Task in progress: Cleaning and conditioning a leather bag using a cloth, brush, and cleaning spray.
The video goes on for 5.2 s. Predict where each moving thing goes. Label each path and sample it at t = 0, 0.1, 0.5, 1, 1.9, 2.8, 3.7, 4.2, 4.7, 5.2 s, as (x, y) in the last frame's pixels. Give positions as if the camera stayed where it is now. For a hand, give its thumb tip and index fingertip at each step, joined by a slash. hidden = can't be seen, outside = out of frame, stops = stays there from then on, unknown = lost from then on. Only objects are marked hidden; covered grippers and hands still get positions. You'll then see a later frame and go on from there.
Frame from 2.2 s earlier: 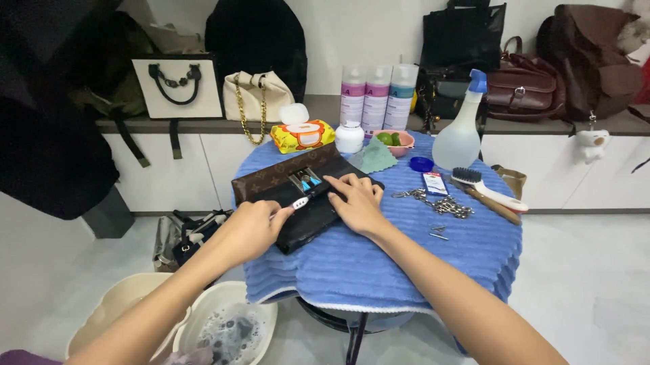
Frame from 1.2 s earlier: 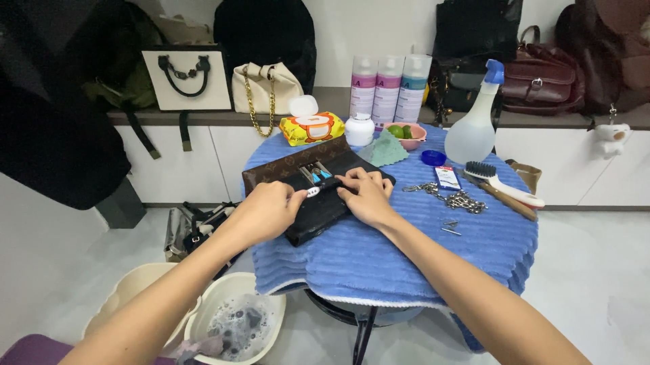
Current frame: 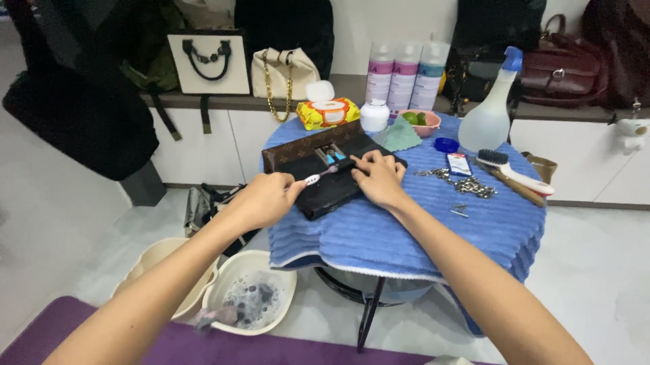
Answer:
pink and white toothbrush: (314, 178) (315, 177) (338, 164) (321, 174) (335, 165) (314, 174) (329, 173) (304, 186) (359, 128) (348, 189)
left hand: (301, 181)/(292, 201) (300, 179)/(292, 199) (330, 162)/(319, 178) (309, 174)/(300, 189) (326, 161)/(317, 175) (300, 175)/(291, 187) (319, 171)/(308, 183) (286, 187)/(278, 201) (340, 152)/(346, 175) (328, 201)/(293, 157)
right hand: (353, 171)/(351, 159) (354, 170)/(353, 161) (355, 168)/(359, 152) (355, 169)/(354, 156) (354, 170)/(353, 153) (354, 170)/(351, 156) (352, 171)/(351, 154) (352, 172)/(349, 160) (347, 136)/(331, 134) (367, 204)/(362, 199)

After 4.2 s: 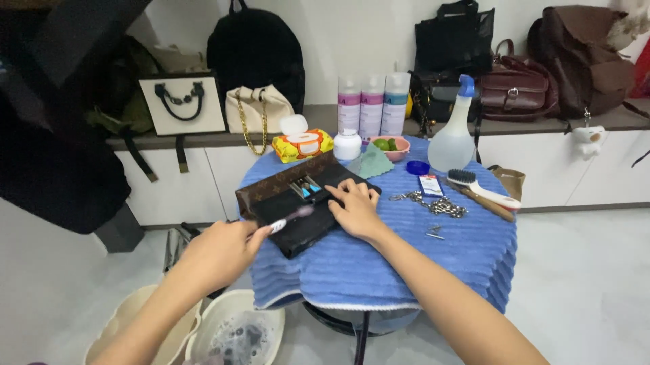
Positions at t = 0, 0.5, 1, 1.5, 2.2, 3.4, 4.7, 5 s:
pink and white toothbrush: (281, 223) (331, 162) (326, 222) (376, 194) (388, 199) (349, 196) (366, 199) (373, 196)
left hand: (263, 227)/(256, 241) (314, 186)/(322, 208) (305, 238)/(268, 195) (304, 242)/(267, 201) (305, 244)/(268, 202) (307, 243)/(267, 202) (305, 268)/(271, 204) (296, 261)/(288, 210)
right hand: (330, 202)/(327, 190) (319, 171)/(304, 169) (345, 236)/(340, 231) (395, 207)/(392, 206) (404, 208)/(399, 202) (362, 209)/(360, 210) (394, 213)/(373, 196) (398, 215)/(379, 196)

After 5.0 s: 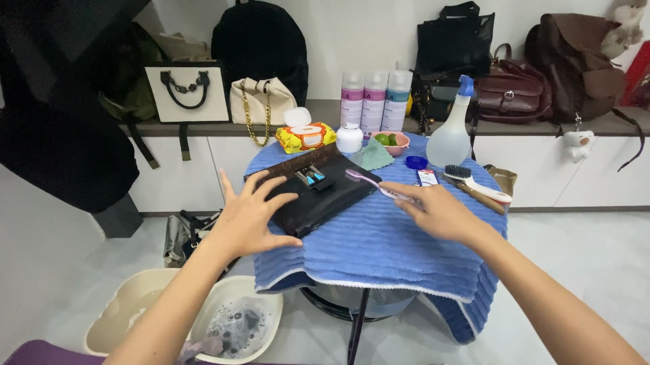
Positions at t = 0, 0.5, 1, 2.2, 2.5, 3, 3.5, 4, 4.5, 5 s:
brown monogram and black leather bag: (313, 189) (313, 189) (313, 189) (292, 154) (293, 154) (313, 173) (322, 173) (317, 175) stops
pink and white toothbrush: (377, 186) (334, 222) (370, 179) (298, 131) (310, 126) (317, 155) (306, 156) (311, 163) (312, 164) (318, 157)
left hand: (302, 244)/(295, 197) (276, 240)/(287, 213) (286, 225)/(297, 215) (280, 152)/(262, 136) (281, 151)/(265, 136) (291, 164)/(273, 154) (305, 172)/(290, 155) (297, 168)/(280, 152) (296, 170)/(278, 153) (295, 173)/(277, 152)
right hand: (400, 204)/(382, 186) (359, 239)/(342, 229) (387, 198)/(376, 180) (322, 161)/(301, 140) (334, 157)/(314, 137) (344, 191)/(327, 169) (338, 194)/(319, 172) (344, 200)/(322, 176) (343, 201)/(324, 181) (351, 194)/(331, 172)

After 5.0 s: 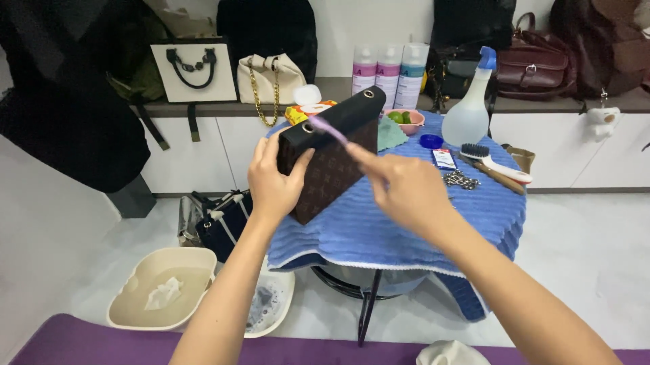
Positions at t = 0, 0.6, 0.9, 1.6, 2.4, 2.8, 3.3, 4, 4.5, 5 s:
pink and white toothbrush: (335, 134) (354, 123) (355, 118) (312, 152) (358, 127) (367, 112) (372, 111) (317, 144) (361, 110) (399, 96)
left hand: (310, 151)/(291, 130) (311, 151)/(290, 132) (310, 151)/(291, 131) (306, 152)/(288, 132) (304, 151)/(288, 132) (305, 152)/(287, 132) (306, 151)/(288, 131) (298, 150)/(290, 152) stops
right hand: (369, 173)/(348, 150) (379, 169)/(365, 144) (378, 158)/(361, 135) (350, 190)/(330, 171) (387, 171)/(365, 147) (384, 151)/(370, 141) (392, 134)/(373, 122) (354, 191)/(330, 160) (372, 153)/(359, 126) (409, 146)/(402, 119)

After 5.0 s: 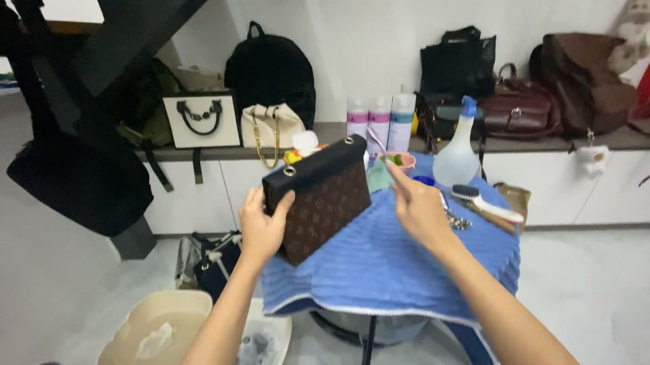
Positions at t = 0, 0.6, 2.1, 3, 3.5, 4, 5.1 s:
brown monogram and black leather bag: (318, 198) (309, 188) (317, 207) stops
pink and white toothbrush: (379, 145) (400, 161) (481, 219) stops
small green cloth: (379, 176) (379, 176) (383, 171) (407, 193) (407, 207) (406, 198) (431, 191)
left hand: (290, 193)/(279, 200) (275, 169)/(268, 175) (378, 183)/(375, 181) (420, 201)/(418, 196) (412, 201)/(412, 202) (405, 197)/(408, 195) (434, 195)/(436, 194)
right hand: (395, 188)/(386, 164) (401, 187)/(398, 161) (412, 169)/(413, 161) (414, 182)/(409, 178) (409, 191)/(410, 195) (409, 182)/(413, 183) (460, 163)/(423, 162)

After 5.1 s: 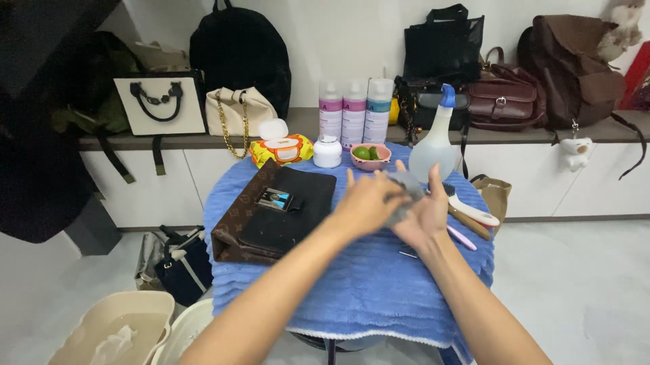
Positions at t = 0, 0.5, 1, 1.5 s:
small green cloth: (403, 193) (391, 163) (325, 137) (353, 185)
left hand: (406, 198)/(409, 197) (382, 170)/(390, 159) (335, 134)/(325, 136) (352, 207)/(349, 212)
right hand: (437, 162)/(396, 159) (451, 162)/(385, 159) (468, 165)/(422, 151) (457, 156)/(451, 158)

